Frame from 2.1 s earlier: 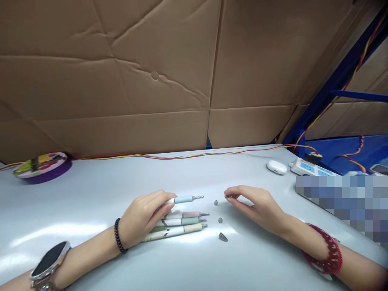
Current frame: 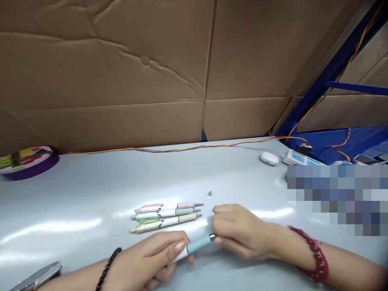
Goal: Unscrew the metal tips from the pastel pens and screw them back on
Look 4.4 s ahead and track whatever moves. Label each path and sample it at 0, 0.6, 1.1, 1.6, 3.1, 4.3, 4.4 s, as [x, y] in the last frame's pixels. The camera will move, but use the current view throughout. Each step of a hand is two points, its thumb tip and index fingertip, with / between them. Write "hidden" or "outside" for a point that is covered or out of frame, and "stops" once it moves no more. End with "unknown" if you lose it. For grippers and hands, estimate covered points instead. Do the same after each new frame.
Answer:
pastel blue pen: [183, 251] [186, 252] [182, 259] [184, 262] [184, 247] [174, 185] [173, 190]
metal pen tip: [213, 237] [213, 239] [213, 240] [214, 246] [216, 230] [197, 181] [197, 182]
left hand: [189, 238]/[191, 265] [189, 241]/[191, 268] [189, 242]/[190, 270] [190, 247]/[192, 275] [153, 280]/outside [165, 203]/[152, 211] [166, 206]/[157, 210]
right hand: [216, 244]/[222, 247] [212, 246]/[222, 245] [212, 249]/[220, 244] [214, 252]/[220, 247] [240, 182]/[230, 207] [215, 198]/[210, 202] [215, 197]/[209, 200]

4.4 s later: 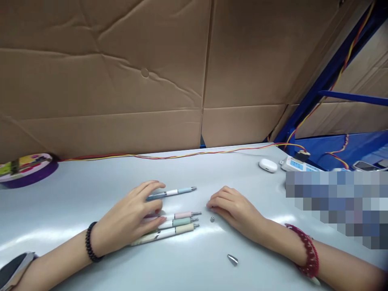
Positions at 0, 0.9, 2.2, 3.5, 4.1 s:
pastel pink pen: [170, 216] [166, 215] [180, 254] [184, 282] [183, 283]
metal pen tip: hidden [212, 200] [220, 229] [219, 257] [217, 255]
left hand: [164, 215]/[154, 219] [164, 215]/[163, 218] [178, 259]/[168, 267] [188, 283]/[177, 290] [188, 282]/[182, 290]
right hand: [213, 205]/[208, 209] [218, 201]/[211, 204] [224, 233]/[217, 230] [225, 272]/[212, 259] [220, 271]/[215, 255]

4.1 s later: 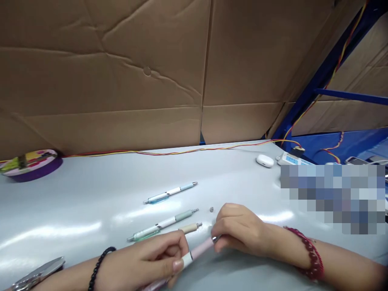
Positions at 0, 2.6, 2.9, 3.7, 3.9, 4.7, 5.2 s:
pastel pink pen: [185, 260] [178, 240] [176, 209] [169, 199] [167, 205] stops
pastel green pen: [164, 225] [164, 225] [164, 225] [164, 225] [167, 220] [178, 249] [179, 248]
metal pen tip: [215, 238] [208, 210] [194, 179] [194, 192] [194, 197] stops
metal pen tip: [230, 243] [230, 243] [230, 243] [226, 237] [226, 235] [228, 226] [221, 230]
left hand: [190, 260]/[183, 269] outside [168, 245]/[163, 247] [165, 218]/[164, 215] [168, 220]/[165, 220] [173, 250]/[171, 257] [180, 249]/[177, 260]
right hand: [217, 250]/[213, 239] [232, 200]/[229, 220] [217, 202]/[215, 208] [236, 240]/[230, 244] unknown

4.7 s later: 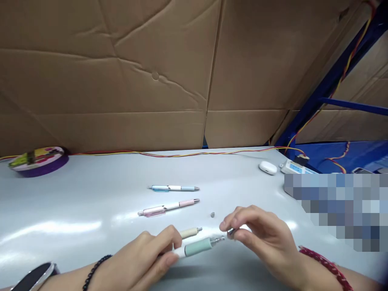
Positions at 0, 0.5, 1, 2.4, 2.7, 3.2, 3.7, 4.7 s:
pastel green pen: [179, 252] [181, 252] [182, 251] hidden [181, 271] [177, 267] stops
metal pen tip: [231, 232] [224, 236] [214, 234] [214, 244] [215, 252] [213, 249] stops
left hand: [174, 254]/[171, 261] [180, 253]/[177, 264] [186, 249]/[180, 265] unknown
right hand: [232, 230]/[229, 231] [227, 240]/[223, 236] [222, 239]/[218, 238] [219, 248]/[213, 253] [219, 258]/[222, 263] [219, 257]/[208, 252] [212, 259]/[210, 249] [217, 258]/[213, 253]

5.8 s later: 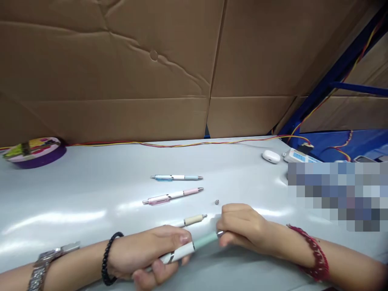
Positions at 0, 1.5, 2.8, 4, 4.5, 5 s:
pastel green pen: [182, 251] [184, 254] [185, 253] hidden [187, 237] [179, 198]
metal pen tip: [220, 234] [221, 240] [220, 239] hidden [214, 200] [207, 192]
right hand: [225, 244]/[222, 238] [222, 257]/[227, 243] [222, 265]/[224, 246] [245, 189]/[237, 218] [228, 196]/[223, 201] [220, 200]/[216, 203]

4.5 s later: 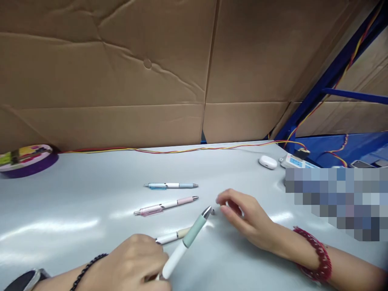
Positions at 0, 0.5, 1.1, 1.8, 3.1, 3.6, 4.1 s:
pastel green pen: [176, 257] [170, 211] [169, 217] stops
pastel yellow pen: [165, 239] [165, 239] [172, 242] [175, 260] [174, 271] [175, 271] [177, 266]
metal pen tip: [207, 212] [201, 202] [200, 210] stops
metal pen tip: [213, 212] [212, 210] [214, 216] [209, 239] [209, 246] [211, 243] [213, 243]
left hand: outside [163, 232]/[153, 240] [169, 238]/[167, 242] [180, 261]/[167, 273] [185, 260]/[170, 290] [186, 259]/[169, 284] [187, 263]/[168, 274]
right hand: [222, 207]/[218, 211] [216, 209]/[211, 213] [217, 219]/[212, 218] [211, 244]/[205, 241] [214, 251]/[219, 256] [213, 264]/[208, 245] [209, 264]/[206, 245]

